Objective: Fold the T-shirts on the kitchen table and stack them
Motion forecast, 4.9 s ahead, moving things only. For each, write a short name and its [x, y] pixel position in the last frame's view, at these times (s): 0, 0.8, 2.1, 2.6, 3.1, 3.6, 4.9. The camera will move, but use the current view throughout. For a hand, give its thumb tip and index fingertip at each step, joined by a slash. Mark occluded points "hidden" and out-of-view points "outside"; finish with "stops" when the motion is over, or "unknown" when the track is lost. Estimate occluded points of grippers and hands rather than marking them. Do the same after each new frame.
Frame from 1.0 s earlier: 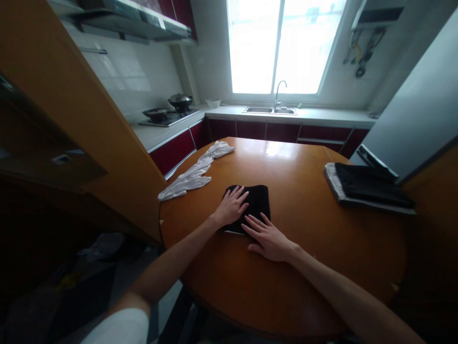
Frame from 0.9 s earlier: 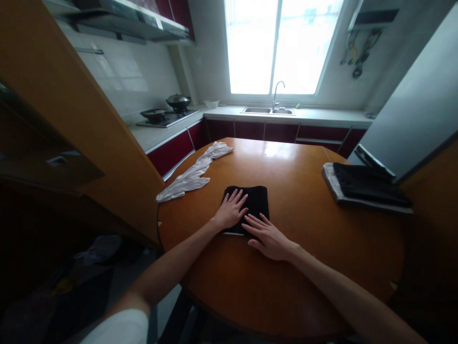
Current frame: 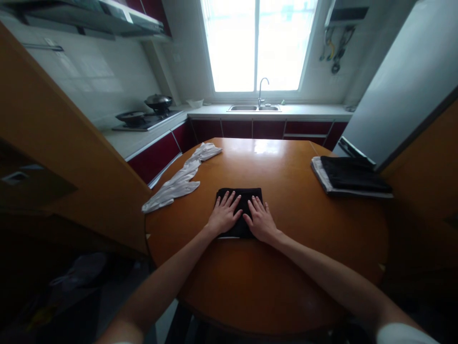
black T-shirt with white logo: [240, 212] [237, 212] hidden [350, 168] stops
white T-shirt: [183, 178] [183, 178] [183, 178] [183, 178] [183, 178] [185, 176] [279, 193]
left hand: [241, 211]/[241, 196] [213, 194]/[215, 189] [223, 193]/[223, 189] [220, 194]/[221, 189] [222, 195]/[222, 192] [200, 196]/[198, 193] [221, 197]/[224, 194]
right hand: [245, 214]/[248, 200] [254, 204]/[259, 205] unknown

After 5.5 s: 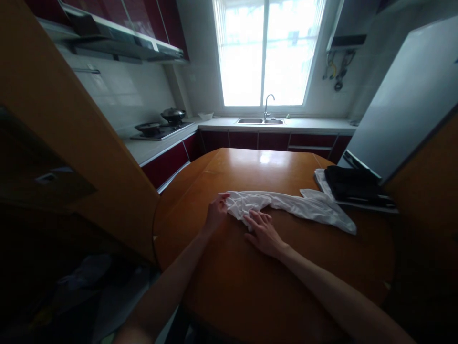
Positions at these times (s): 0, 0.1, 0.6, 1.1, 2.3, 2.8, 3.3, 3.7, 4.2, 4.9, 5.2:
white T-shirt: [288, 204] [287, 204] [286, 205] [286, 221] [300, 223] [280, 207] [271, 144] [277, 124] [265, 180] stops
left hand: [228, 204]/[234, 199] [225, 205]/[229, 198] [235, 205]/[237, 208] [233, 222]/[228, 222] [249, 250]/[247, 243] [224, 197]/[229, 192] [226, 123]/[223, 131] [223, 125]/[219, 124] [225, 199]/[225, 189] [238, 201]/[240, 196] [241, 206]/[241, 211]
right hand: [249, 232]/[245, 220] [247, 227]/[244, 221] [291, 201]/[288, 196] [319, 196]/[312, 196] [339, 209]/[337, 210] [344, 212]/[333, 208] [338, 118]/[334, 113] [336, 122]/[330, 113] [315, 202]/[304, 194] [294, 208]/[287, 209] [296, 215]/[288, 218]

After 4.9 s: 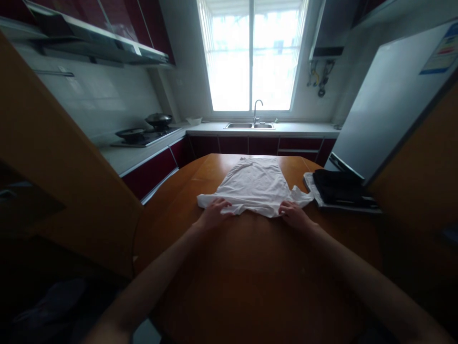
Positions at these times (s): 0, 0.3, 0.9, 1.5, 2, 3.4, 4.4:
white T-shirt: [255, 186] [255, 189] [253, 212] [255, 213] [253, 212] [258, 227] [253, 218]
left hand: [229, 210]/[231, 205] [232, 216]/[232, 221] [186, 219]/[184, 222] [185, 221]/[179, 211] [203, 227]/[209, 223] [245, 183]/[243, 181] [239, 176]/[237, 172]
right hand: [286, 214]/[279, 216] [288, 221]/[280, 225] [314, 217]/[315, 214] [319, 221]/[318, 214] [296, 234]/[288, 230] [275, 179]/[275, 176] [268, 175]/[272, 171]

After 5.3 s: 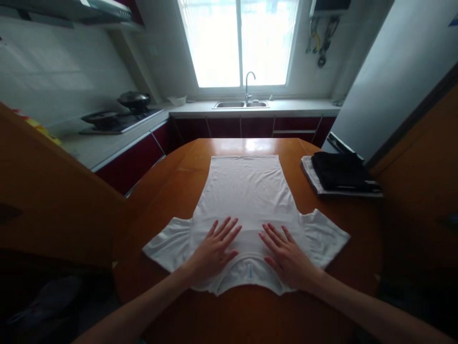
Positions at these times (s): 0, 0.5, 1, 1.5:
left hand: [237, 255]/[244, 231] [238, 298]/[252, 277] [218, 280]/[226, 255] [170, 254]/[171, 238]
right hand: [267, 258]/[258, 236] [270, 296]/[256, 273] [281, 283]/[272, 257] [282, 269]/[274, 249]

